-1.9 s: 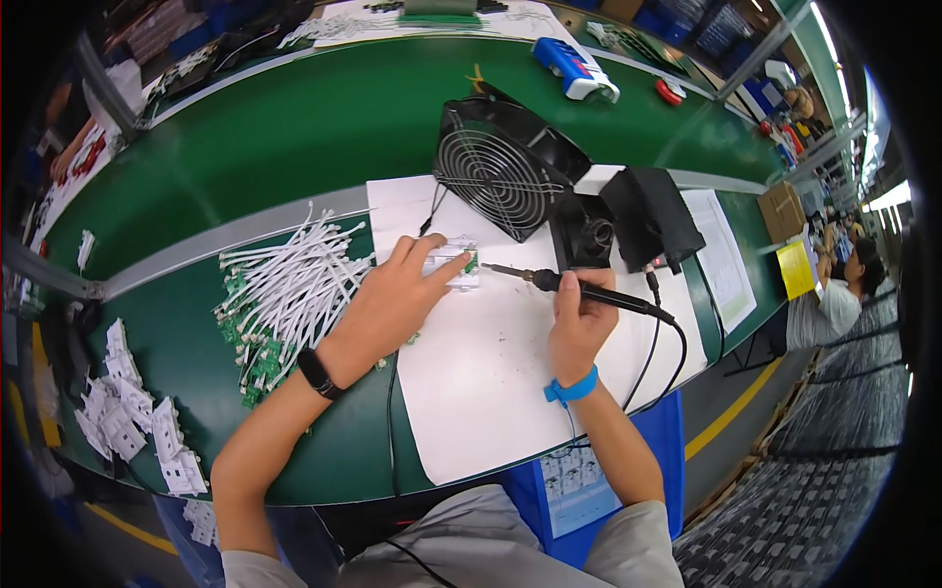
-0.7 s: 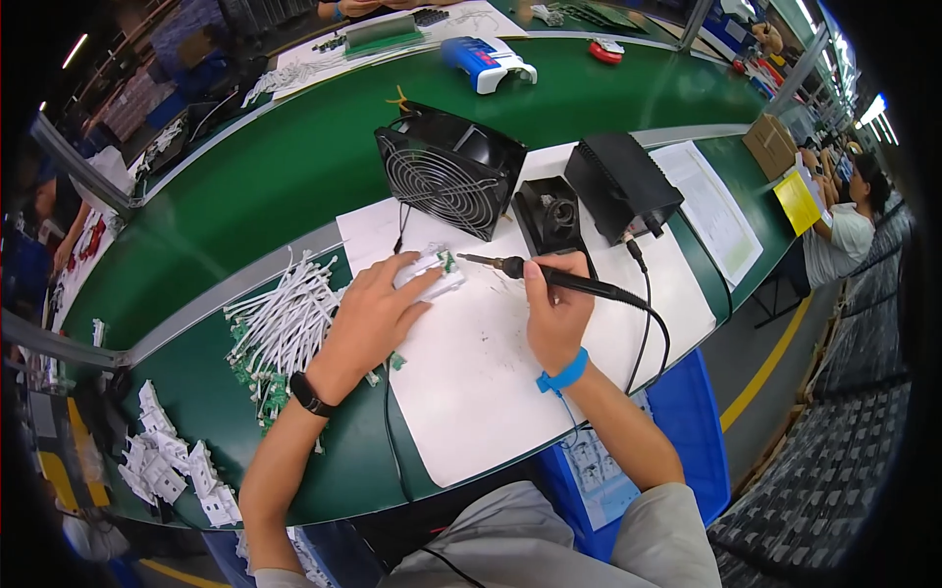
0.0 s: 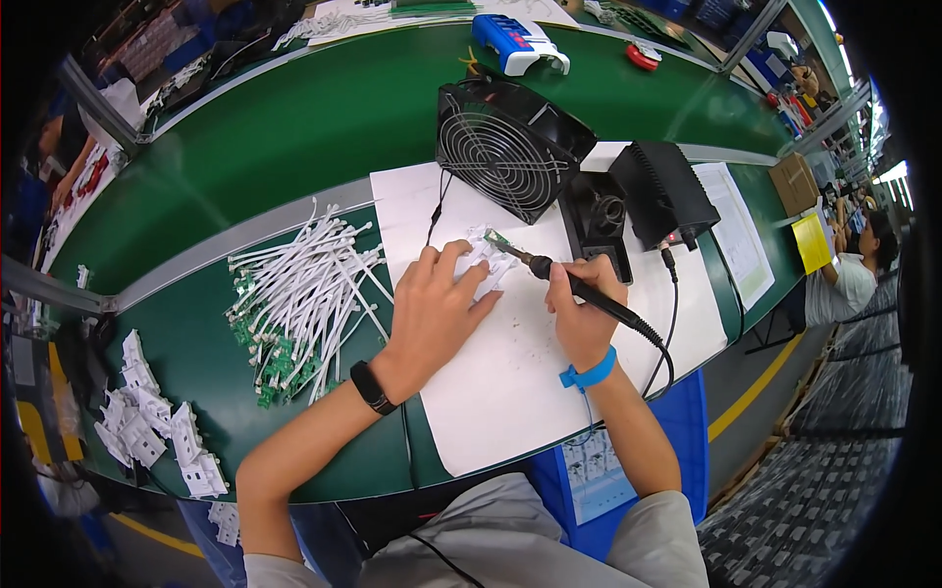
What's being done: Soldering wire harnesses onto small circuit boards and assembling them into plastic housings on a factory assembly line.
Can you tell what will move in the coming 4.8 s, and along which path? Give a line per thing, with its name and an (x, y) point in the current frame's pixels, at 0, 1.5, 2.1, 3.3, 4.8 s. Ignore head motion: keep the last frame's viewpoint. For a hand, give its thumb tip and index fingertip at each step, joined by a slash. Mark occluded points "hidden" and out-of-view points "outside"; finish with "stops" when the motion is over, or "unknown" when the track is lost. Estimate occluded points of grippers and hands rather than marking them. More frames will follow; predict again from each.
black soldering iron: (568, 281) (585, 287) (579, 289) (629, 210) (634, 217)
white plastic housing with wired board: (483, 259) (488, 259) (484, 261) (473, 267) (91, 265)
left hand: (489, 293)/(481, 268) (487, 295)/(481, 267) (487, 294)/(483, 266) (492, 297)/(484, 271) (154, 380)/(135, 352)
right hand: (545, 267)/(563, 274) (570, 268)/(585, 285) (565, 270)/(581, 285) (612, 206)/(624, 201) (488, 297)/(487, 284)

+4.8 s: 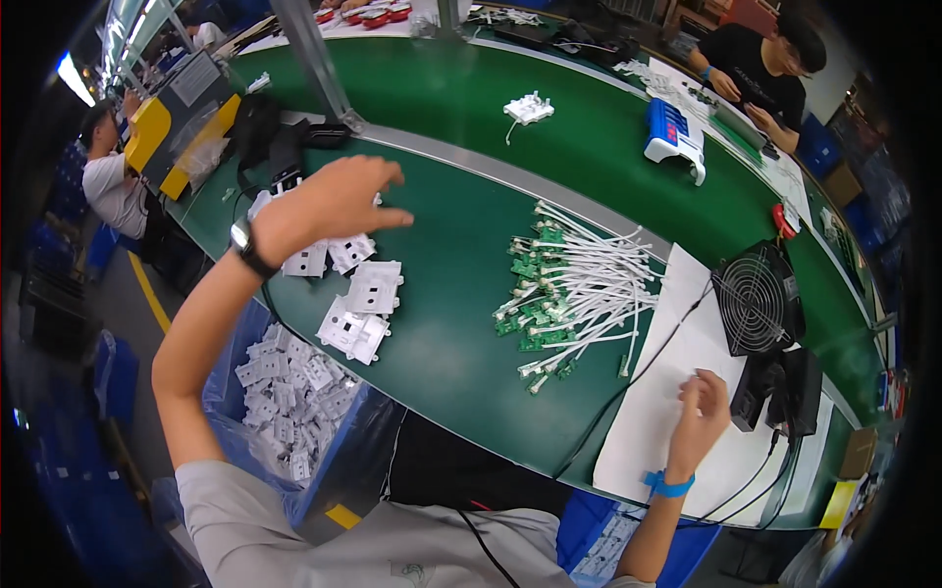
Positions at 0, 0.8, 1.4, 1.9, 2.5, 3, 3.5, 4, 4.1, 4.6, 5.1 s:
black soldering iron: (776, 391) (776, 391) (776, 391) (776, 391) (776, 391) (776, 391) (781, 400) (784, 447) (763, 423) (739, 399) (739, 391)
white plastic housing: (375, 287) (478, 232) (551, 344) (556, 379) (577, 350) (635, 332) (662, 354) (686, 336) (690, 325) (687, 329) (686, 332)
white wire harness with green board: hidden (682, 419) (609, 400) (580, 406) (617, 366) (657, 328) (681, 356) (693, 350) (695, 347) (700, 335) (700, 335)
left hand: (401, 223)/(393, 185) (452, 230)/(448, 223) (571, 333)/(579, 302) (574, 380)/(598, 347) (598, 343)/(621, 315) (653, 329)/(663, 298) (677, 353)/(685, 326) (697, 339)/(703, 318) (698, 332)/(707, 312) (663, 338)/(697, 324) (664, 338)/(695, 334)
right hand: (694, 381)/(696, 373) (711, 418)/(706, 411) (618, 396)/(623, 397) (590, 397)/(591, 394) (610, 384)/(616, 369) (680, 412)/(690, 386) (775, 385)/(780, 387) (789, 436)/(788, 443) (762, 412)/(768, 419) (738, 392)/(740, 393) (739, 383)/(739, 384)

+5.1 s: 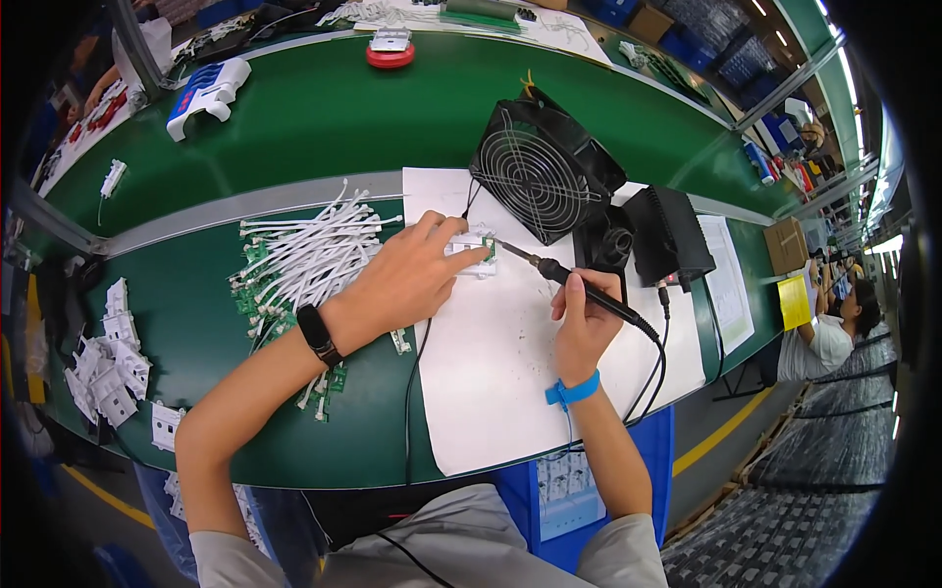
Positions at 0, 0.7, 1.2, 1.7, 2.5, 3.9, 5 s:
black soldering iron: (577, 282) (592, 287) (591, 305) (592, 305) (582, 302) (590, 304) (645, 256)
white plastic housing: (469, 253) (477, 252) (485, 257) (489, 256) (501, 270) stops
white wire harness with green board: (487, 248) (493, 249) (502, 258) (506, 258) (514, 249) stops
left hand: (444, 276)/(479, 250) (445, 275)/(479, 251) (445, 280)/(470, 259) (445, 279)/(470, 256) (489, 313)/(495, 278) stops
right hand: (572, 274)/(573, 275) (578, 274)/(582, 281) (560, 291)/(570, 303) (559, 290)/(569, 301) (566, 293)/(575, 299) (591, 296)/(598, 310) (638, 239)/(639, 250)

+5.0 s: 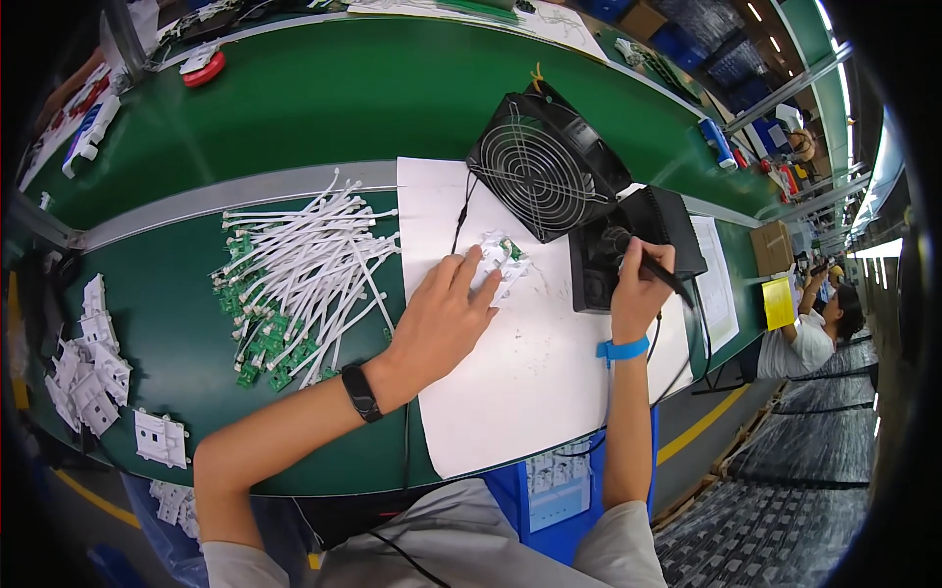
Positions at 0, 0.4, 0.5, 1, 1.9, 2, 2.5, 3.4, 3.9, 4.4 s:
white plastic housing: (499, 266) (488, 279) (477, 281) (215, 100) (77, 188) stops
white plastic housing: (160, 438) (160, 438) (160, 438) (160, 438) (168, 434) (160, 421) (212, 458) (267, 459) (297, 452) (356, 405)
white wire harness with green board: (511, 248) (506, 260) (502, 266) (358, 239) (94, 206) stops
white wire harness with green board: hidden hidden hidden hidden (507, 234) (530, 234) (293, 432) (338, 450) (387, 446) (404, 437)
left hand: (488, 311)/(492, 273) (481, 307)/(499, 257) (488, 302)/(505, 237) (274, 101)/(225, 53) (183, 467)/(154, 411) (178, 450)/(148, 388) (253, 499)/(182, 424) (302, 502)/(239, 438) (328, 504)/(277, 420) (380, 416)/(376, 379)
right hand: (634, 239)/(633, 249) (615, 263)/(639, 253) (607, 287)/(625, 277) (490, 341)/(485, 334) (509, 259)/(517, 255) (565, 255)/(571, 247) (293, 410)/(291, 408) (331, 424)/(335, 433) (347, 420)/(337, 414) (403, 408)/(393, 395)

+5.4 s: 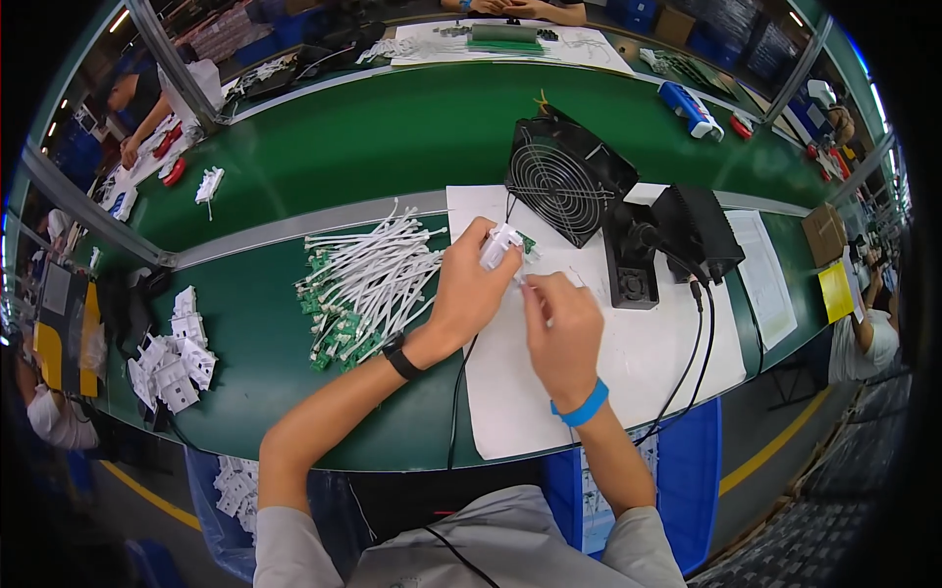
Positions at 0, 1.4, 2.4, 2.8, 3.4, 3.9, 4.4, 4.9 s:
black soldering iron: (670, 248) (669, 232) (715, 282) (603, 261) (587, 254) (582, 254) (594, 269) (590, 266)
white wire harness with green board: (523, 262) (525, 244) (523, 240) (515, 247) stops
left hand: (517, 245)/(506, 244) (523, 247)/(514, 226) (524, 256)/(518, 221) (491, 271)/(499, 232) (485, 275)/(510, 243) (484, 275)/(511, 243) (475, 273)/(508, 247) (472, 272)/(508, 245)
right hand: (528, 293)/(531, 285) (651, 221)/(659, 223) (707, 259)/(713, 265) (595, 254)/(599, 252) (585, 252)/(590, 254) (582, 253)/(582, 255) (586, 267)/(593, 273) (573, 268)/(579, 272)

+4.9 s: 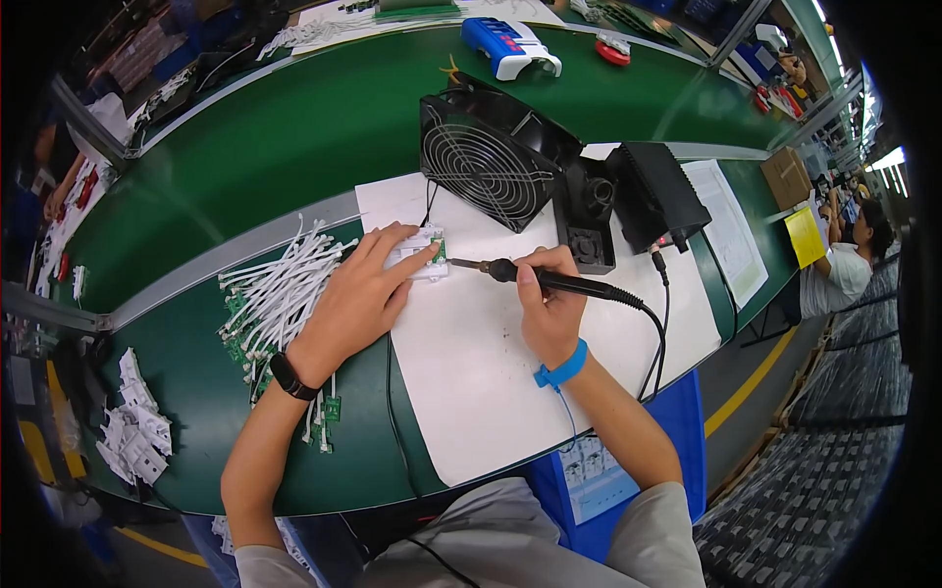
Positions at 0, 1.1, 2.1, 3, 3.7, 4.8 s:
black soldering iron: (533, 275) (533, 284) (520, 280) (530, 290) (630, 303) (631, 204)
white plastic housing: (419, 253) (442, 261) (440, 261) (441, 260) (442, 258) (294, 171)
white wire harness with green board: (439, 251) (455, 242) (452, 238) (454, 239) (452, 240) hidden
left hand: (400, 282)/(436, 246) (448, 299)/(447, 263) (454, 300)/(437, 268) (449, 299)/(437, 269) (450, 298)/(439, 273) (306, 211)/(288, 182)
right hand: (514, 264)/(522, 268) (513, 274)/(528, 269) (501, 270)/(512, 268) (518, 274)/(533, 283) (639, 282)/(639, 291) (569, 293)/(584, 302)

